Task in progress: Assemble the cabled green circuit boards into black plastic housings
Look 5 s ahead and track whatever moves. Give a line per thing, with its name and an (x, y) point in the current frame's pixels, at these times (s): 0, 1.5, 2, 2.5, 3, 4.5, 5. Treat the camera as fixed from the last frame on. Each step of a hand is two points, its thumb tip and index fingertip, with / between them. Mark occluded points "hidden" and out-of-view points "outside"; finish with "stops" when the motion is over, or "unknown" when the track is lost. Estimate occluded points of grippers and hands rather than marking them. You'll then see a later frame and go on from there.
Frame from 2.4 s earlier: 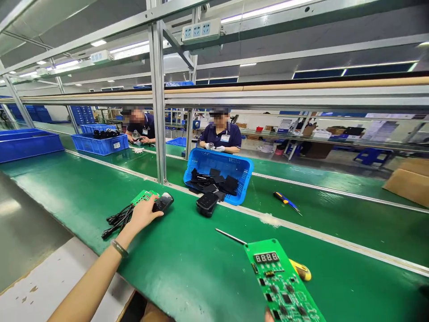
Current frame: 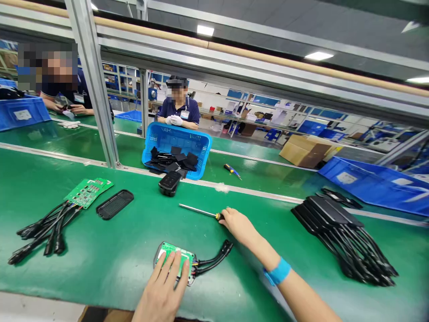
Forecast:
green circuit board with black cables: (176, 262) (169, 259) (157, 280) (154, 299) (153, 296) outside outside
black plastic housing: (173, 266) (165, 268) (154, 285) (150, 297) (152, 297) outside outside
left hand: (169, 285)/(190, 261) (169, 257)/(164, 228) (156, 264)/(161, 240) (141, 295)/(154, 259) (155, 303)/(166, 263) outside/(159, 286) outside/(167, 300)
right hand: (221, 217)/(221, 219) (190, 284)/(194, 283) (182, 315)/outside unknown

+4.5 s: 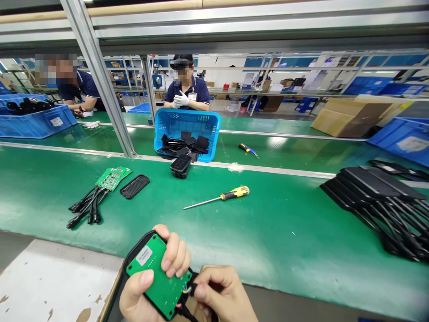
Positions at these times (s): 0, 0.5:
left hand: (149, 271)/(166, 238) (157, 284)/(172, 247)
right hand: (192, 288)/(194, 302) (193, 287)/(203, 304)

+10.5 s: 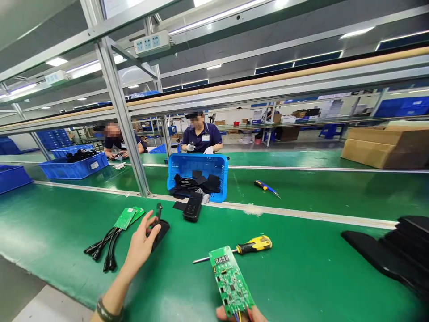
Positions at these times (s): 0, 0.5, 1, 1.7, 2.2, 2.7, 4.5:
yellow and black screwdriver: (237, 250) (237, 250) (237, 250) (236, 243) (184, 293) (228, 245) (224, 253)
green circuit board with black cables: hidden hidden (199, 304) (189, 286) (189, 283) (181, 283) outside
black plastic housing: (158, 233) (184, 313) (195, 304) (189, 291) (188, 290) (180, 288) outside
left hand: (159, 225)/(156, 213) outside/(193, 274) (191, 303)/(190, 272) (181, 279)/(175, 254) (183, 282)/(176, 254) (179, 278)/(174, 253) (145, 315)/(163, 307)

